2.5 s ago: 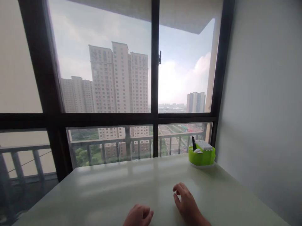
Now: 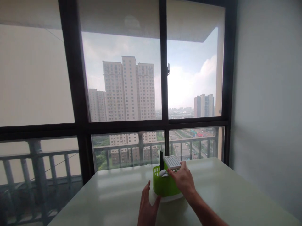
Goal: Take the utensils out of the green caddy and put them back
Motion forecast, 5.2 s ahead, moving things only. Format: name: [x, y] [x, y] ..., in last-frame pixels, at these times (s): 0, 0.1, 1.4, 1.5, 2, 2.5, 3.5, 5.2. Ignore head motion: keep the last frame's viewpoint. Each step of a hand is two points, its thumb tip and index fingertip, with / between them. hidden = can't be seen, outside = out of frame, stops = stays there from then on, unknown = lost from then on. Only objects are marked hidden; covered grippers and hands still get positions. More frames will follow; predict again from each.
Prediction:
green utensil caddy: [168, 183] [167, 186] [170, 191] stops
bunch of white spoons: [163, 173] [160, 177] [168, 177] [168, 176] [100, 205] outside outside outside
black chopsticks: [162, 161] [160, 164] [159, 176] [159, 176] [159, 176] [159, 176] [159, 176] [96, 219]
left hand: [157, 196]/[150, 182] [160, 197]/[152, 182] [154, 180]/[158, 178] [153, 178]/[156, 177] [106, 180]/[104, 184] [83, 216]/[79, 221] [154, 173]/[152, 166] [97, 214]/[100, 213]
right hand: [170, 169]/[178, 164] [168, 172]/[176, 168] [185, 183]/[186, 171] [185, 183]/[186, 172] [185, 186]/[187, 174] stops

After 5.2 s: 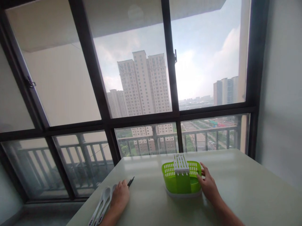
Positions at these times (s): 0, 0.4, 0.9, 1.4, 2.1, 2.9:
green utensil caddy: [182, 178] [181, 177] [182, 174] [136, 151] [130, 156] [127, 156]
left hand: [125, 187]/[127, 187] [172, 178]/[167, 161] [180, 171]/[174, 153] [135, 147]/[131, 138] [130, 147]/[123, 143] unknown
right hand: [198, 174]/[200, 163] [198, 173]/[200, 162] [196, 173]/[199, 162] [195, 175]/[198, 165] [195, 174]/[197, 165] [192, 187]/[190, 183]

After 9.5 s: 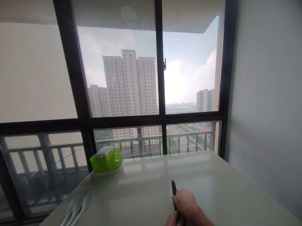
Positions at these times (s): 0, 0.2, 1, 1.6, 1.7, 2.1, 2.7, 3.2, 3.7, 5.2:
green utensil caddy: [107, 161] [107, 161] [107, 161] [107, 161] [107, 161] [107, 161] [107, 162] [126, 159] [166, 160] [174, 161]
bunch of white spoons: [77, 208] [77, 208] [101, 200] [141, 201] [145, 201] [168, 201] stops
black chopsticks: [176, 198] [178, 206] [177, 197] [177, 197] [177, 197] [177, 197] [177, 197] [177, 197] [177, 197] hidden
right hand: [173, 198]/[175, 200] [178, 192]/[182, 197] [182, 185]/[184, 192] [185, 184]/[186, 190] [185, 185]/[186, 190] [185, 186]/[186, 191] [184, 187]/[184, 190] [183, 186]/[183, 189] [184, 185]/[184, 188] unknown

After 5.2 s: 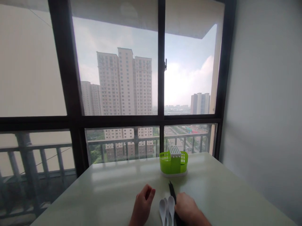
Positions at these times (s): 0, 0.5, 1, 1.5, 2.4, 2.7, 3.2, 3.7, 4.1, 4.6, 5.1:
black chopsticks: hidden [173, 194] [171, 176] [155, 178] [164, 144] [166, 149] [167, 152] stops
left hand: [155, 190]/[151, 198] [155, 189]/[152, 198] [158, 190]/[159, 194] [155, 192]/[158, 195] [152, 192]/[151, 184] [153, 193]/[153, 187] [153, 194]/[153, 189] stops

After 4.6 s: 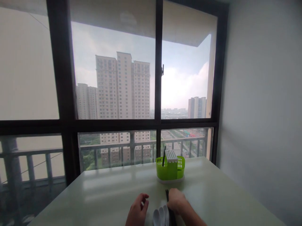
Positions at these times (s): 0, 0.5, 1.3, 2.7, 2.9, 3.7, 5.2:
black chopsticks: [170, 206] [171, 203] [152, 186] [164, 157] stops
black chopsticks: [172, 212] [172, 212] [172, 212] [172, 212] [172, 212] hidden [163, 147]
right hand: [173, 207]/[170, 203] [173, 207]/[170, 202] [150, 187]/[152, 186] [163, 150]/[164, 151] [164, 149]/[165, 149] unknown

